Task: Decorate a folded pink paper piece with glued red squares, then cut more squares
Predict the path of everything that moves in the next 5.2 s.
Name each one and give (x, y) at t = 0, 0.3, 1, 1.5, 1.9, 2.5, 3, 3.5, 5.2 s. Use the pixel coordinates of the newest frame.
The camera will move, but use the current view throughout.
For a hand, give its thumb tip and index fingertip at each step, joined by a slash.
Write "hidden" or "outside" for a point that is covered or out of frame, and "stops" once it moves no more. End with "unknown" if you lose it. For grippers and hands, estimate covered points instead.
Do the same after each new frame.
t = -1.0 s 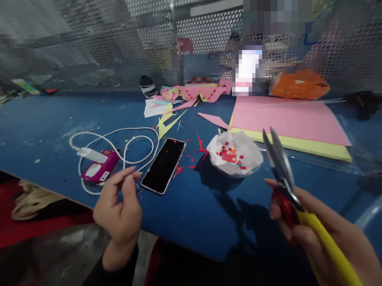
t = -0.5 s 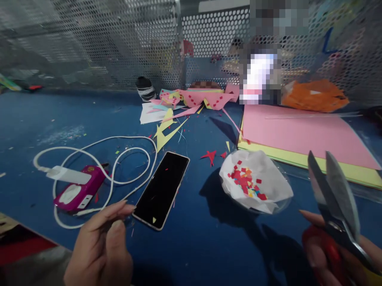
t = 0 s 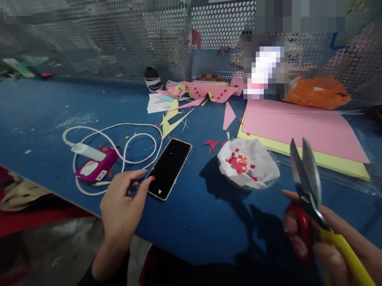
scissors with yellow and red handles: (316, 216) (313, 219) (313, 221) (309, 220) (313, 225) (308, 222) (309, 224) (319, 216) (356, 231)
paper-lined bowl of red squares: (248, 164) (248, 164) (248, 164) (248, 164) (248, 164) (248, 164) (248, 164) (251, 165) (273, 168)
left hand: (149, 176)/(146, 171) (149, 177)/(148, 182) (172, 230)/(175, 185) (200, 179)/(201, 154) (189, 174)/(189, 146) (198, 154)/(212, 156) (191, 127)/(197, 125) (226, 148)/(216, 152) unknown
right hand: (299, 235)/(285, 197) (295, 238)/(288, 200) (302, 238)/(281, 205) (296, 237)/(275, 202) (304, 242)/(278, 208) (304, 239)/(276, 209) (305, 245)/(272, 205) (309, 237)/(282, 197) (352, 253)/(306, 201)

